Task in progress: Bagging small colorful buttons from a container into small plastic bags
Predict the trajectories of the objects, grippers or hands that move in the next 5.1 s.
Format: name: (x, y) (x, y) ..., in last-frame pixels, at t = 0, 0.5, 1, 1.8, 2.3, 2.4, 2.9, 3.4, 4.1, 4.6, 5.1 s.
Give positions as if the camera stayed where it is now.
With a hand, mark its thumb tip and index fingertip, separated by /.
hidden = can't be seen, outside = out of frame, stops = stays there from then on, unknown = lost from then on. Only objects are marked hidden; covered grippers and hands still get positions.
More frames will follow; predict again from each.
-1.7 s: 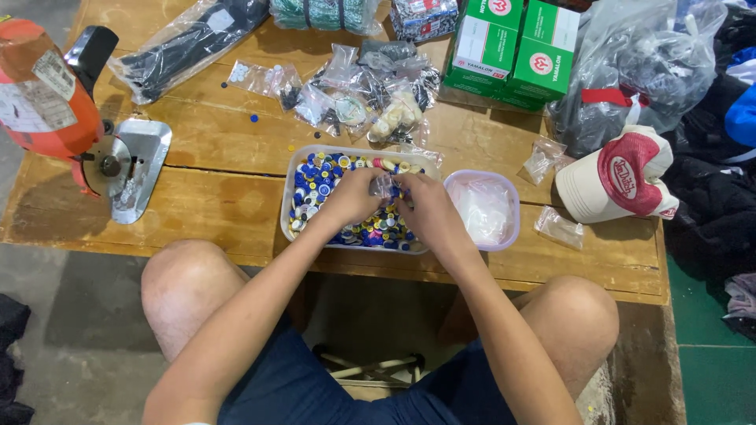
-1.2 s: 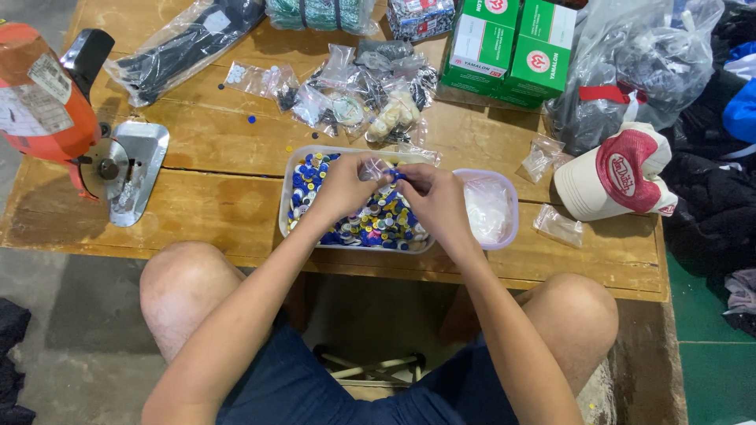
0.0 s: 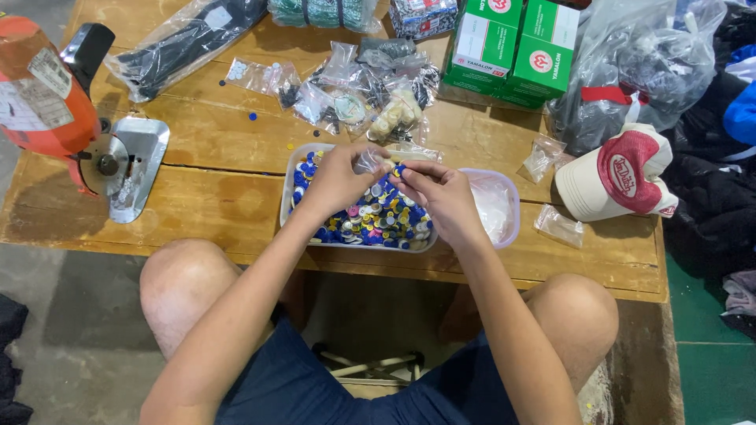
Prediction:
small clear plastic bag: (370, 162) (371, 166) (370, 166) (370, 163) (382, 180) (383, 179) (384, 176) (407, 161) (359, 134) (361, 142) (378, 194)
left hand: (386, 169)/(390, 155) (388, 172)/(394, 165) (392, 170)/(393, 164) (389, 165)/(393, 157) (388, 196)/(390, 177) (389, 196)/(389, 179) (396, 197)/(394, 175) (405, 186)/(406, 164) (370, 132)/(374, 122) (383, 145)/(379, 137) (373, 215)/(377, 200)
right hand: (397, 170)/(399, 164) (396, 171)/(398, 164) (392, 176)/(397, 163) (396, 173)/(399, 163) (400, 178)/(392, 166) (402, 178)/(391, 170) (399, 181)/(386, 160) (426, 161)/(437, 135) (391, 205)/(381, 187) (387, 211)/(379, 197) (396, 214)/(391, 210)

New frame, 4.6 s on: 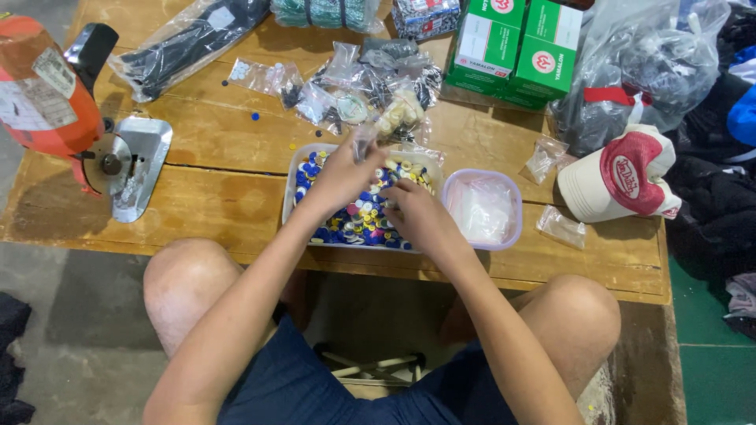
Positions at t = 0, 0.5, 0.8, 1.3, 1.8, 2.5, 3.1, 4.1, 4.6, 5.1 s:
small clear plastic bag: (364, 142) (380, 194) (380, 192) (380, 193) (372, 165) (383, 172) (375, 166) (383, 175) (374, 164) (369, 167)
left hand: (386, 145)/(382, 137) (375, 215)/(379, 200) (376, 210)/(377, 202) (379, 210)/(377, 200) (398, 178)/(392, 175) (397, 179)/(412, 158) (389, 170)/(397, 161) (394, 177)/(403, 174) (385, 162)/(397, 156) (390, 186)/(375, 166)
right hand: (389, 211)/(382, 197) (398, 214)/(393, 210) (392, 219)/(389, 207) (392, 212)/(387, 206) (398, 177)/(393, 168) (412, 180)/(405, 170) (396, 177)/(393, 165) (403, 177)/(401, 166) (401, 176)/(399, 164) (399, 183)/(396, 171)

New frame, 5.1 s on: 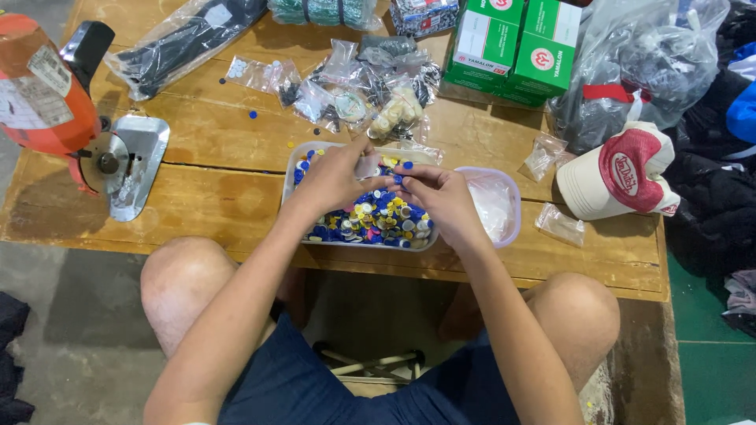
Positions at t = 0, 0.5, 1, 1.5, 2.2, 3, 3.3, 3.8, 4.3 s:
small clear plastic bag: (367, 165) (378, 174) (386, 177) (388, 177) (376, 154) (369, 190) (376, 192) stops
left hand: (388, 184)/(373, 164) (391, 196)/(378, 175) (399, 199)/(387, 179) (400, 193)/(398, 177) (395, 145)/(377, 127) (368, 204)/(369, 191) (373, 205)/(375, 186) (382, 205)/(379, 193) (377, 203)/(386, 186)
right hand: (397, 181)/(394, 169) (403, 180)/(396, 168) (410, 180)/(401, 164) (402, 175)/(391, 157) (412, 171)/(402, 160) (386, 195)/(379, 191) (393, 191)/(387, 184) (406, 183)/(400, 173) (403, 189)/(398, 179)

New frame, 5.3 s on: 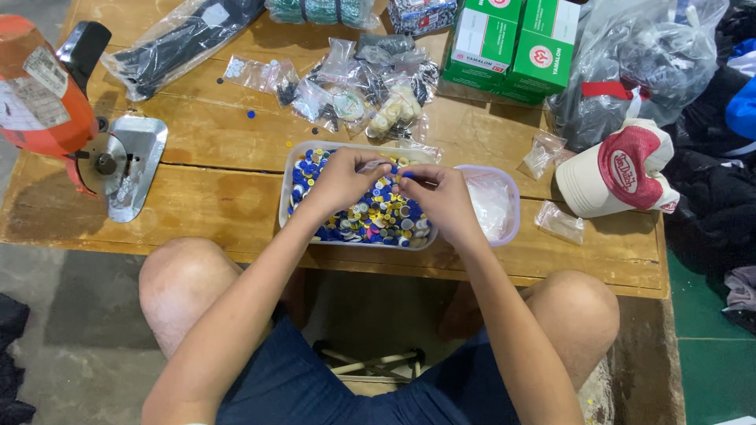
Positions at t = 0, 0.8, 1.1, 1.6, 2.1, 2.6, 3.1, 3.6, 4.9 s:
small clear plastic bag: (371, 165) (371, 167) (372, 166) (375, 159) (387, 174) (386, 173) (362, 145) (386, 178) (366, 156)
left hand: (386, 166)/(394, 163) (395, 176)/(396, 163) (398, 179)/(399, 161) (399, 176)/(395, 150) (402, 199)/(400, 166) (401, 193)/(393, 166) (365, 131)/(376, 145) (396, 198)/(390, 177) (388, 170)/(387, 163)
right hand: (398, 183)/(396, 171) (397, 179)/(393, 167) (403, 180)/(391, 169) (420, 178)/(407, 160) (419, 175)/(398, 156) (400, 171)/(394, 151) (415, 210)/(406, 194) (422, 220)/(411, 205) (397, 181)/(400, 162)

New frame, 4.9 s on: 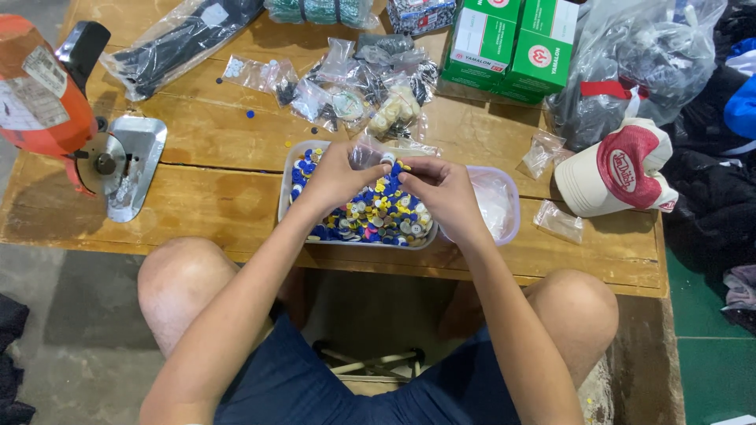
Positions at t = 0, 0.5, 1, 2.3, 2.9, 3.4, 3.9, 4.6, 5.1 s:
small clear plastic bag: (365, 155) (368, 153) (369, 155) (368, 155) (367, 171) (372, 178) (378, 186) (367, 163) (370, 163)
left hand: (387, 169)/(386, 161) (388, 165)/(389, 156) (392, 168)/(396, 154) (389, 170)/(390, 159) (375, 189)/(373, 173) (372, 203)/(372, 171) (380, 211)/(378, 182) (387, 180)/(390, 168) (392, 175)/(393, 166)
right hand: (396, 179)/(399, 161) (402, 173)/(398, 158) (403, 177)/(395, 163) (384, 187)/(393, 163) (393, 192)/(389, 183) (397, 212)/(391, 195) (390, 220)/(391, 200) (396, 180)/(394, 166) (401, 177)/(394, 164)

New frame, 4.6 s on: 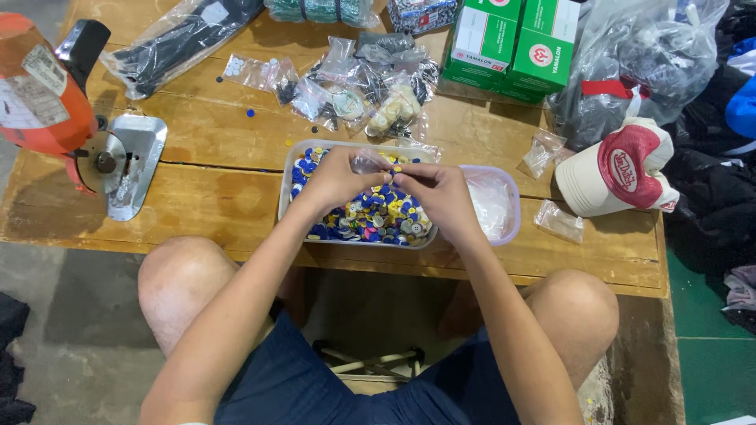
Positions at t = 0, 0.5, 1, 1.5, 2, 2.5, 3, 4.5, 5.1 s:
small clear plastic bag: (367, 162) (370, 162) (372, 163) (372, 163) (373, 161) (362, 153) (382, 170) (403, 154) (392, 151)
few blue buttons: (395, 171) (398, 175) (397, 174) (397, 175) (399, 171) (403, 164) (409, 162) (401, 165) (382, 162)
left hand: (387, 179)/(390, 167) (393, 174)/(394, 165) (390, 176)/(396, 160) (390, 178)/(397, 164) (388, 167)/(395, 162) (382, 153)/(386, 149) (399, 181)/(399, 163) (405, 177)/(402, 157) (389, 173)/(381, 157)
right hand: (396, 179)/(395, 165) (401, 176)/(394, 163) (396, 171)/(395, 157) (394, 179)/(396, 152) (399, 175)/(401, 154) (405, 169)/(406, 152) (413, 165)/(414, 149) (431, 151)/(432, 152) (420, 157)/(418, 143)

